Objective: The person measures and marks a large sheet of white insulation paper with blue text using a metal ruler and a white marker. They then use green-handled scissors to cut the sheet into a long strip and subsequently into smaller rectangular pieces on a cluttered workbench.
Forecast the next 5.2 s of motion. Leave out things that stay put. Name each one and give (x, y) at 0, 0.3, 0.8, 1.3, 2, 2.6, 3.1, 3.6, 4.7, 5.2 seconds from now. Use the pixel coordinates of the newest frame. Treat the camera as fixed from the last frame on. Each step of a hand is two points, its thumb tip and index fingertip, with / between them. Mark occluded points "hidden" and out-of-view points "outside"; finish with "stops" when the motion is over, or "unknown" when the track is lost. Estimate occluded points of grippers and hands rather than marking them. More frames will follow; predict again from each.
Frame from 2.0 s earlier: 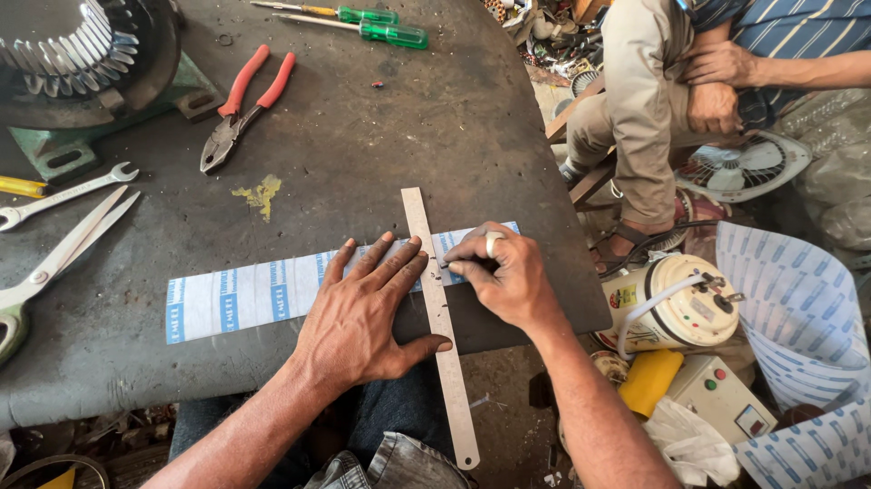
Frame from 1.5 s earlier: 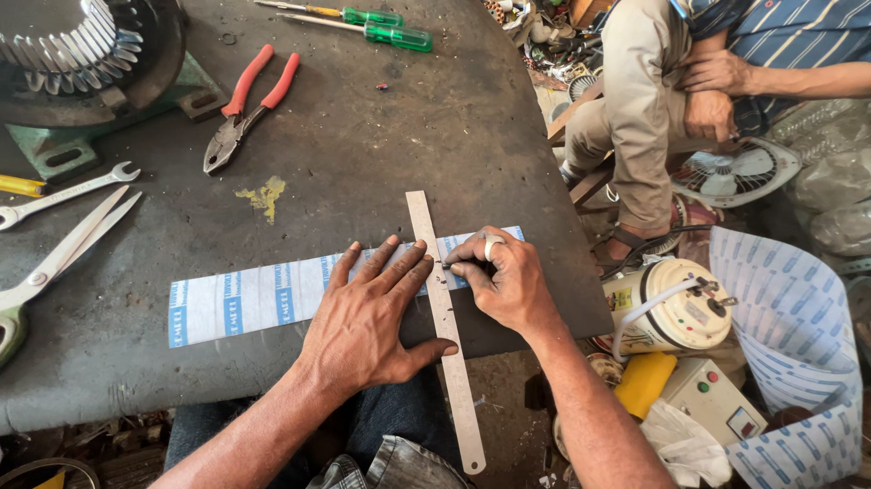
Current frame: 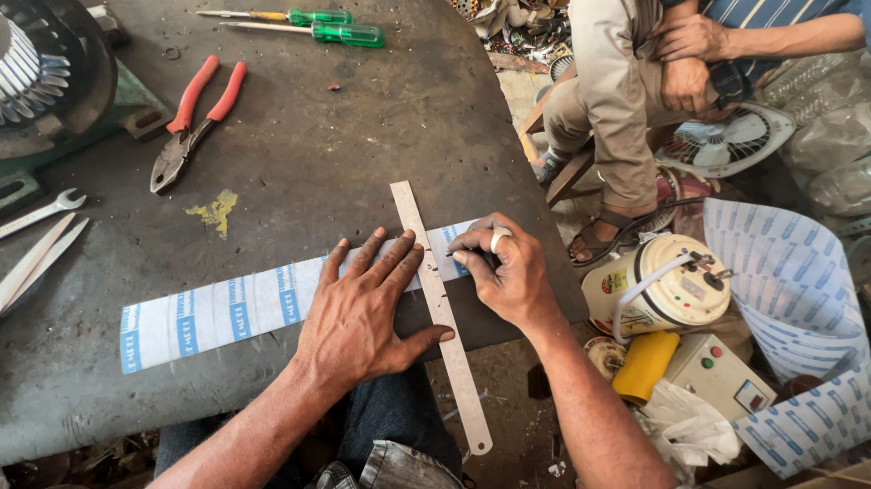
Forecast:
metal ruler: (441, 316) (441, 317) (442, 316) (442, 317) (470, 302) (471, 298) (471, 299) (472, 299) (369, 125) (359, 125)
small grey marker stub: (450, 254) (443, 255) (438, 261) (460, 254) (491, 245) (475, 249) (469, 253) hidden hidden (362, 161)
left hand: (449, 338)/(411, 249) (450, 338)/(411, 247) (447, 337)/(412, 247) (447, 338)/(412, 247) (480, 322)/(442, 235) (484, 319)/(444, 232) (482, 317)/(443, 232) (481, 316)/(443, 231) (280, 331)/(230, 274) (281, 333)/(233, 263)
right hand: (459, 252)/(457, 246) (456, 253)/(448, 248) (455, 259)/(442, 252) (466, 275)/(453, 277) (503, 248)/(500, 242) (489, 246)/(481, 240) (489, 250)/(478, 241) (472, 224)/(464, 215) (417, 168)/(414, 152) outside

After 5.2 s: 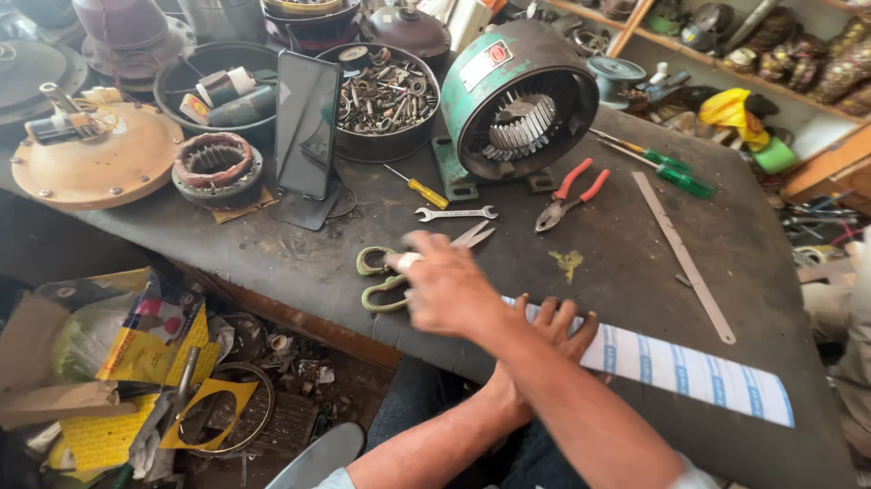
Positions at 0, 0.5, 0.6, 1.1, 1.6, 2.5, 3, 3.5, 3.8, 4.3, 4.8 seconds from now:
white and blue paper strip: (646, 359) (676, 382) (624, 366) (667, 376) (603, 374) (607, 378) (624, 377) stops
green-handled scissors: (408, 264) (567, 270) (630, 280) (662, 273) (662, 273) (716, 332) outside (510, 446) (508, 450) (509, 453) (507, 427)
red-handled pliers: (566, 200) (566, 200) (566, 200) (579, 189) (642, 341) (696, 366) stops
left hand: (603, 383)/(591, 314) (571, 380)/(562, 332) (554, 380)/(539, 324) (557, 378)/(541, 310) (533, 404)/(531, 336) (498, 383)/(471, 360) (509, 359)/(498, 338) stops
right hand: (416, 298)/(396, 262) (576, 324)/(586, 294) (637, 329)/(632, 306) (529, 216)/(546, 192) (684, 410)/(667, 378) (737, 374)/(696, 362) outside (490, 487)/(493, 484) (487, 486)/(492, 486) (490, 482)/(493, 486) (486, 458)/(490, 457)

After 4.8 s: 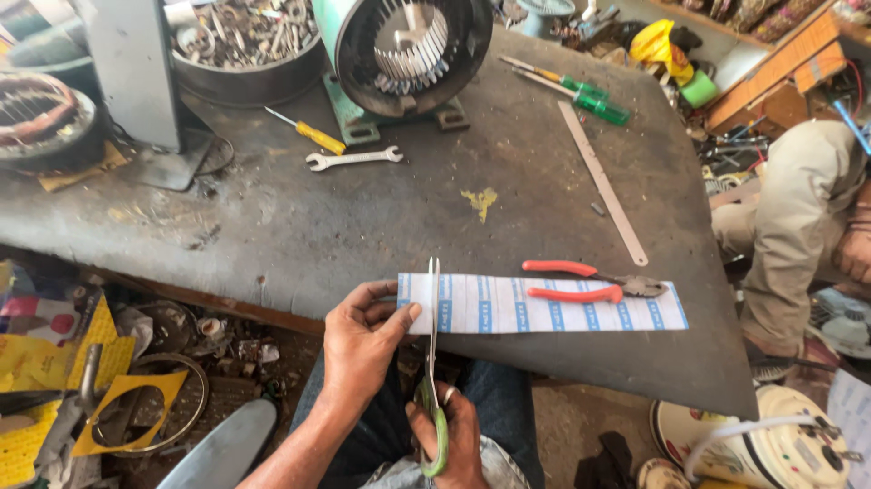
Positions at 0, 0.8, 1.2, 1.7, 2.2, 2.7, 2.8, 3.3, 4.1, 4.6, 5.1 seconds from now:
green-handled scissors: (430, 374) (456, 349) (482, 369) (477, 382) (480, 417) (491, 426) (488, 428) (479, 412) (459, 392) (455, 393) (454, 367)
silver open-ended wrench: (354, 158) (354, 158) (373, 154) (379, 184) (377, 204) stops
small white and blue paper piece: hidden (392, 227) (386, 209) stops
left hand: (414, 308)/(404, 288) (388, 231)/(381, 206) (390, 193)/(375, 133) (390, 197)/(361, 165) (377, 226)/(366, 201) (417, 317)/(408, 292) (418, 314)/(410, 285) (430, 308)/(405, 273) (442, 309)/(429, 274) stops
right hand: (410, 407)/(415, 406) (423, 386)/(437, 368) (446, 399)/(464, 380) (451, 420)/(458, 406) (484, 474)/(486, 446) outside/(499, 479) outside/(503, 485) outside/(473, 459) (442, 433)/(444, 434) (442, 431)/(447, 420) (436, 406)/(442, 409)

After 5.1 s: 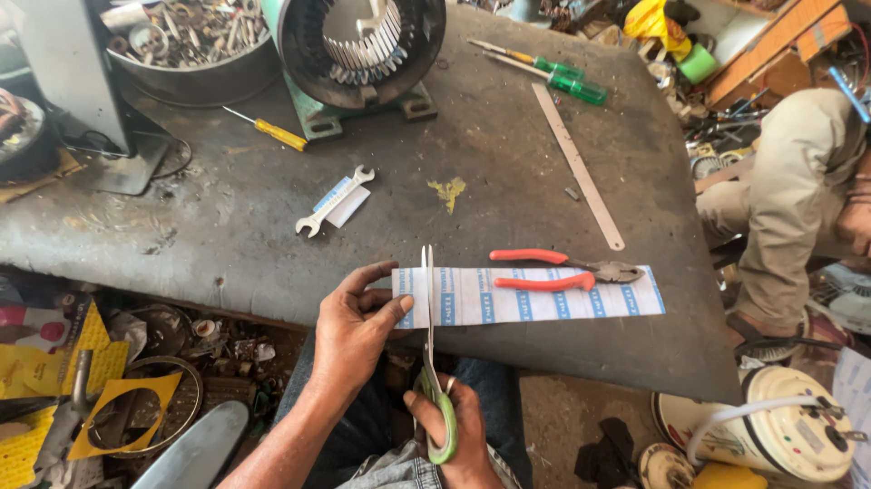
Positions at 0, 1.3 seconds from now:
green-handled scissors: (429, 360) (471, 415)
left hand: (408, 300)/(397, 266) (352, 234)/(345, 218)
right hand: (410, 400)/(417, 403) (468, 469)/(470, 455)

